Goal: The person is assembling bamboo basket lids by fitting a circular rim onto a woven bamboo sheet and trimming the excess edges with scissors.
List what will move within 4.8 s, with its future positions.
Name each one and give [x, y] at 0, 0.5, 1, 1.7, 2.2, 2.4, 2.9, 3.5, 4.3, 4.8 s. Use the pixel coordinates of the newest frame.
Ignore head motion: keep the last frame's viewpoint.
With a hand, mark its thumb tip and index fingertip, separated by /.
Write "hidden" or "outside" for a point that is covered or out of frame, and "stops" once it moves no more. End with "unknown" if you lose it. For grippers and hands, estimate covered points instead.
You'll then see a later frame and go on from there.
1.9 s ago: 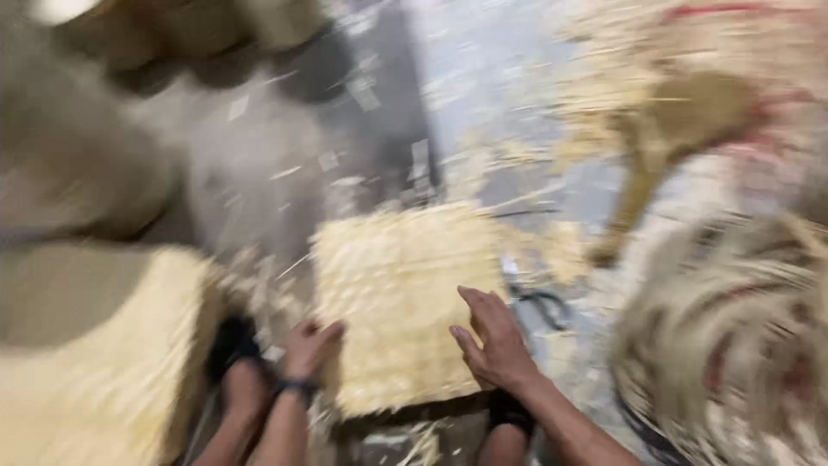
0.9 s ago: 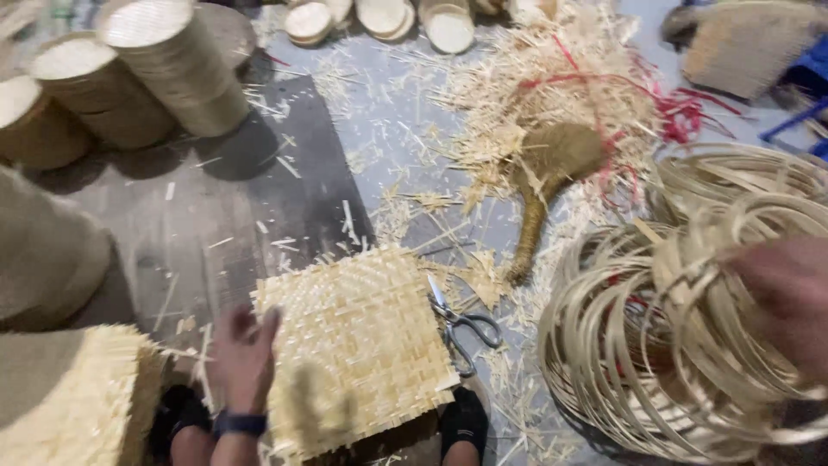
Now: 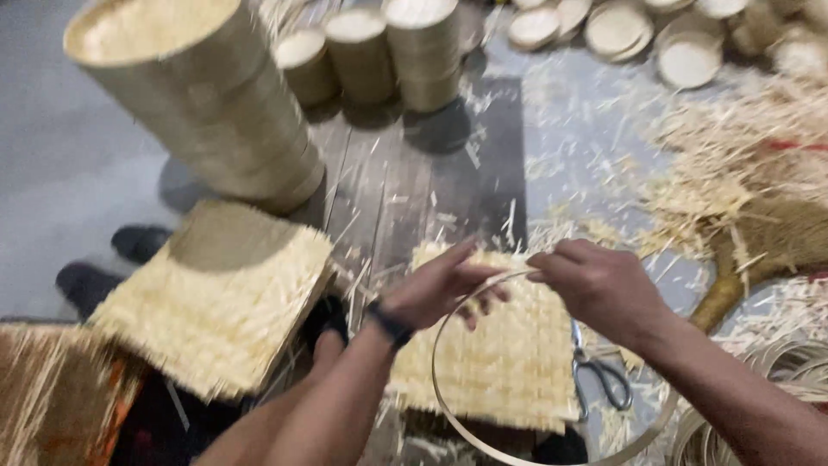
thin bamboo hoop rim: [554, 373] [566, 378] [537, 311] [519, 307] [509, 313] [505, 334] [489, 306] [478, 305] [468, 324] [467, 329]
left hand: [461, 244]/[495, 285] [494, 250]/[488, 313] [423, 248]/[448, 283] [418, 256]/[419, 268] [401, 254]/[404, 280] [407, 262]/[407, 289] [379, 261]/[390, 282] [383, 287]/[393, 282] [395, 324]/[387, 314] [396, 327]/[390, 320]
right hand: [543, 270]/[540, 267] [494, 310]/[529, 310] [584, 228]/[611, 246] [596, 243]/[582, 257] [614, 257]/[614, 293] [591, 265]/[595, 298] [602, 278]/[572, 296] [557, 312]/[562, 303] [535, 330]/[544, 327] [538, 339]/[546, 337]

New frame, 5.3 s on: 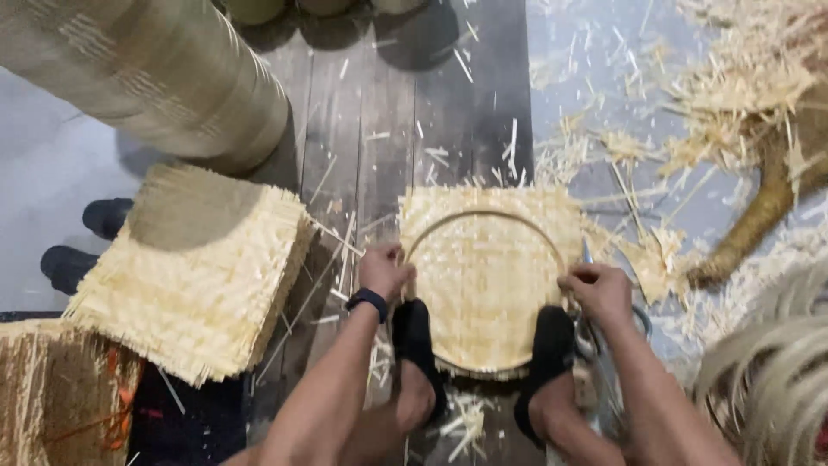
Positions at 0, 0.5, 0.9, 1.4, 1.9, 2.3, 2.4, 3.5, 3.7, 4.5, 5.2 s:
woven bamboo sheet: [489, 278] [489, 278] [489, 278] [504, 272] [498, 269] [493, 292] [491, 294] [485, 280] [483, 276] [502, 311] [494, 313]
thin bamboo hoop rim: [484, 291] [507, 283] [506, 271] [502, 283] [499, 268] [494, 290] [492, 292] [485, 282] [483, 278] [501, 309] [494, 310]
large metal scissors: [600, 300] [600, 300] [600, 300] [600, 300] [600, 300] [600, 300] [600, 300] [600, 300] [600, 300] [603, 299] [592, 343]
left hand: [414, 259]/[404, 246] [444, 219]/[435, 222] [469, 201]/[466, 185] [487, 197]/[485, 189] [495, 183]/[484, 196] [496, 199]/[475, 211] [489, 199]/[471, 210] [388, 263]/[383, 271] [397, 253]/[407, 261] [436, 230]/[414, 217] [498, 249]/[488, 227]
right hand: [561, 275]/[567, 268] [450, 207]/[468, 205] [450, 308]/[468, 246] [453, 347]/[468, 289] [512, 193]/[510, 204] [555, 214]/[552, 223] [549, 220]/[547, 243] [654, 318]/[655, 329] [570, 283]/[568, 289] [595, 302]/[603, 295] [584, 358]/[606, 355]

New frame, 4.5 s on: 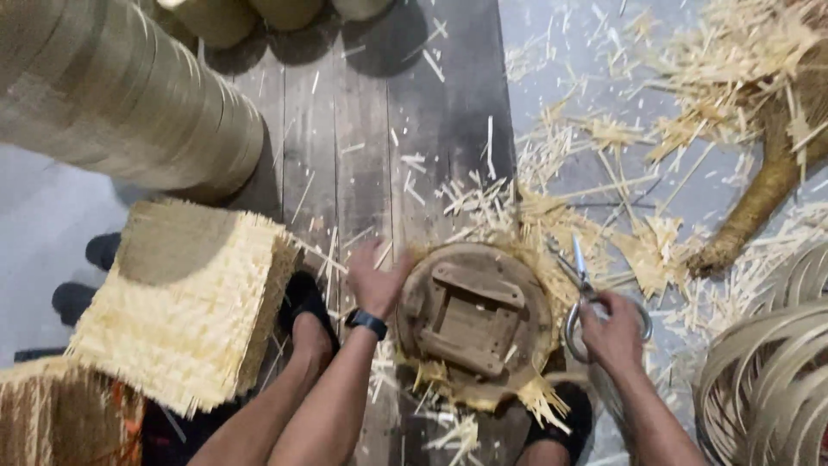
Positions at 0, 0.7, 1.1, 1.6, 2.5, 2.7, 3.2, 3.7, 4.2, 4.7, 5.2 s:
woven bamboo sheet: [476, 326] [475, 325] [466, 321] [474, 321] [471, 317] stops
large metal scissors: [593, 300] [585, 347] [570, 335] [579, 309] [573, 301] [545, 290] [556, 298] [546, 275] [545, 286] [548, 282] [547, 277]
left hand: [403, 246]/[384, 234] [475, 257]/[464, 234] [516, 318]/[429, 277] [513, 337]/[449, 275] [522, 345]/[467, 269] [529, 325]/[469, 271] [519, 355]/[489, 279] [496, 370]/[503, 295] [527, 309]/[468, 280] [530, 340]/[479, 289] [513, 365]/[485, 300]
right hand: [581, 306]/[592, 296] [575, 366]/[600, 359] [569, 353]/[593, 347] [575, 322]/[603, 318] [582, 319]/[598, 304] [555, 308]/[576, 291] [568, 297]/[578, 285] [582, 287]/[584, 285] [572, 300]/[582, 288] [566, 294]/[582, 286] [565, 293]/[582, 287]

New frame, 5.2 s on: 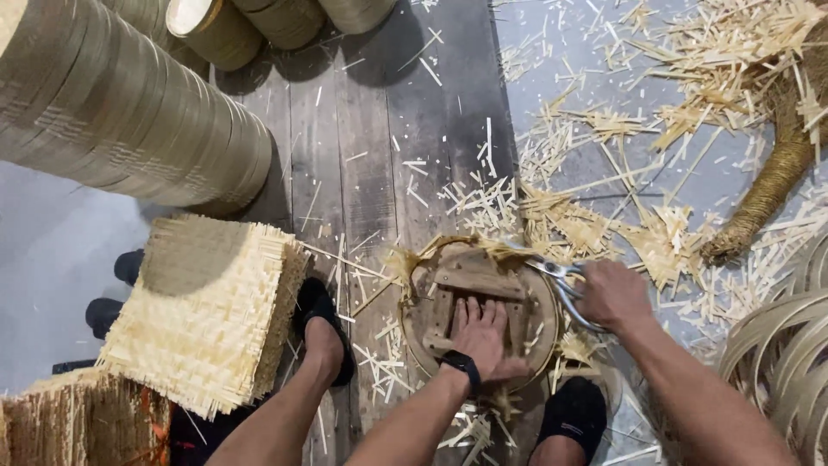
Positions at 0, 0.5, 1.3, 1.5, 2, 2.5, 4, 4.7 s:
large metal scissors: [559, 277] [575, 289] [545, 282] [578, 290] [588, 295] [601, 325] [643, 276] [643, 276]
left hand: [526, 367]/[495, 302] [482, 374]/[498, 326] [523, 340]/[473, 287] [507, 353]/[480, 291] [491, 372]/[499, 310] [478, 382]/[504, 324] [508, 263]/[501, 256] [420, 269]/[414, 268]
right hand: [577, 293]/[595, 286] [589, 299]/[604, 291] [556, 293]/[580, 285] [585, 302]/[601, 297] [596, 311]/[606, 300] [596, 303]/[606, 294] [543, 327]/[545, 332] [543, 347]/[547, 343]

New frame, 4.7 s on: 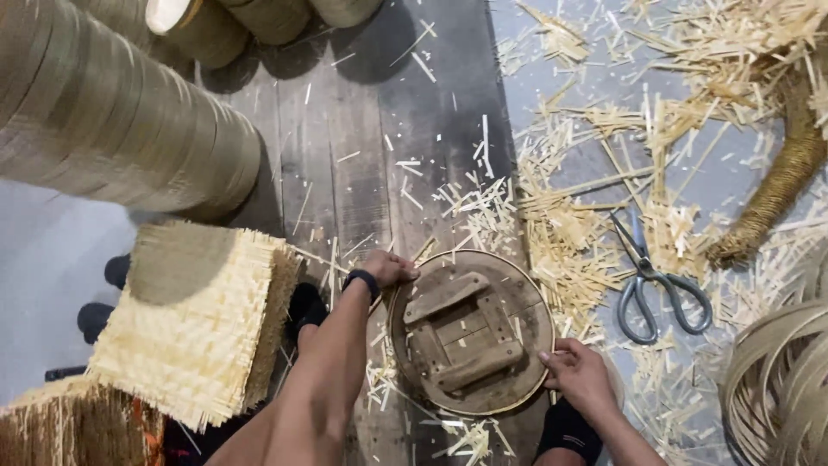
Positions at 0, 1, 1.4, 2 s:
woven bamboo sheet: [471, 333] [475, 306] [471, 307] [466, 297]
thin bamboo hoop rim: [471, 333] [475, 306] stops
round wooden mold with feet: [470, 333] [473, 306] [469, 308] [503, 311]
left hand: [416, 272]/[411, 270] [442, 374]/[441, 372] [436, 365]/[434, 369] [437, 327]/[420, 285]
right hand: [543, 354]/[547, 349] [543, 340]/[545, 343] [509, 339]/[519, 316] [563, 311]/[521, 292]

